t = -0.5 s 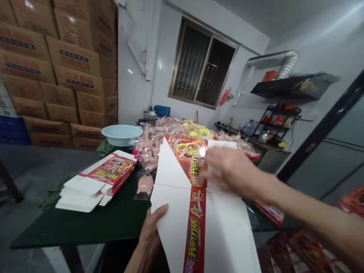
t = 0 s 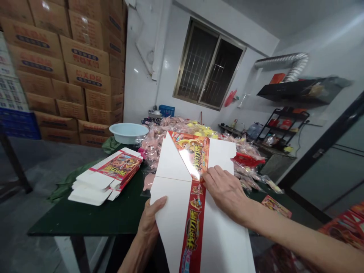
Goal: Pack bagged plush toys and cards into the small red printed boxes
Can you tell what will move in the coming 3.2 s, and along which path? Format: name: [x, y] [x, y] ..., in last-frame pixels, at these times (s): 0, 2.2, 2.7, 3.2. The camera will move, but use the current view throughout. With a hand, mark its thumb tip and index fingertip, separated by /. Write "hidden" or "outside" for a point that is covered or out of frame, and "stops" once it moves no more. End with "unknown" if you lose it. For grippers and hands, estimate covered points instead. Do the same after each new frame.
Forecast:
stack of flat red-and-white display cartons: [195, 201] [228, 197] [214, 201] [197, 205]
right hand: [211, 180]/[206, 183] [235, 168]/[244, 172] [234, 210]/[231, 213] [258, 228]/[254, 207]

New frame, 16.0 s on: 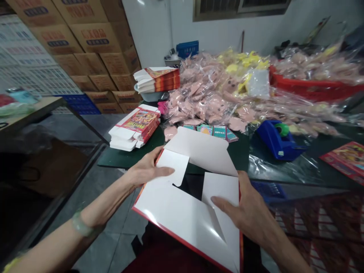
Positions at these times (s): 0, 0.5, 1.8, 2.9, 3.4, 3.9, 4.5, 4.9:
red-and-white display carton: [192, 193] [191, 202] [202, 189] [203, 215] hidden hidden outside outside
closed small red printed box: [347, 161] [347, 161] [347, 161] [347, 161] [347, 161] [347, 161] [331, 156] outside
left hand: [176, 169]/[172, 151] [175, 193]/[172, 183] [183, 190]/[184, 181] [182, 193]/[182, 188] unknown
right hand: [217, 193]/[225, 177] [219, 194]/[228, 172] [205, 194]/[207, 179] [196, 196]/[197, 188] [249, 222]/[230, 186] [301, 203]/[302, 178] [359, 132]/outside outside

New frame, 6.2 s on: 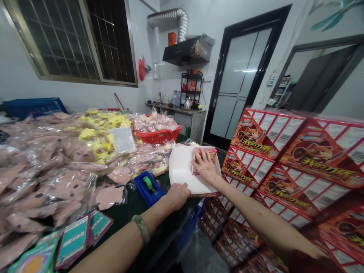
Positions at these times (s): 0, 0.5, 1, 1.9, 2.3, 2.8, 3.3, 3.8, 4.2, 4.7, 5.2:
red-and-white display carton: [193, 171] [190, 176] outside stops
right hand: [197, 165]/[192, 162] [197, 166]/[190, 162] [110, 206]/[106, 198] unknown

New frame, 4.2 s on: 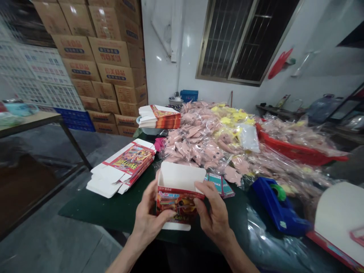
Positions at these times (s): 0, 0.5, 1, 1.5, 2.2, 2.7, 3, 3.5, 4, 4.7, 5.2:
small red printed box with white flaps: [179, 199] [181, 201] [186, 201] [188, 204] [189, 211] [187, 211] [186, 215] [194, 220] [195, 222] [192, 222] [190, 221]
left hand: [174, 206]/[160, 179] [158, 183]/[156, 171] [169, 195]/[181, 191] [180, 203]/[183, 192] [185, 216]/[182, 192] [184, 198]/[187, 197] [180, 203]/[185, 204] [182, 214]/[199, 207] [180, 226]/[198, 214] [190, 227]/[195, 216] [185, 221]/[200, 219]
right hand: [199, 198]/[197, 183] [208, 196]/[212, 177] [211, 200]/[202, 189] [209, 206]/[203, 193] [204, 217]/[203, 205] [205, 205]/[205, 205] [205, 211]/[203, 214] [214, 212]/[204, 203] [211, 226]/[212, 207] [216, 219]/[208, 219] [213, 223]/[207, 216]

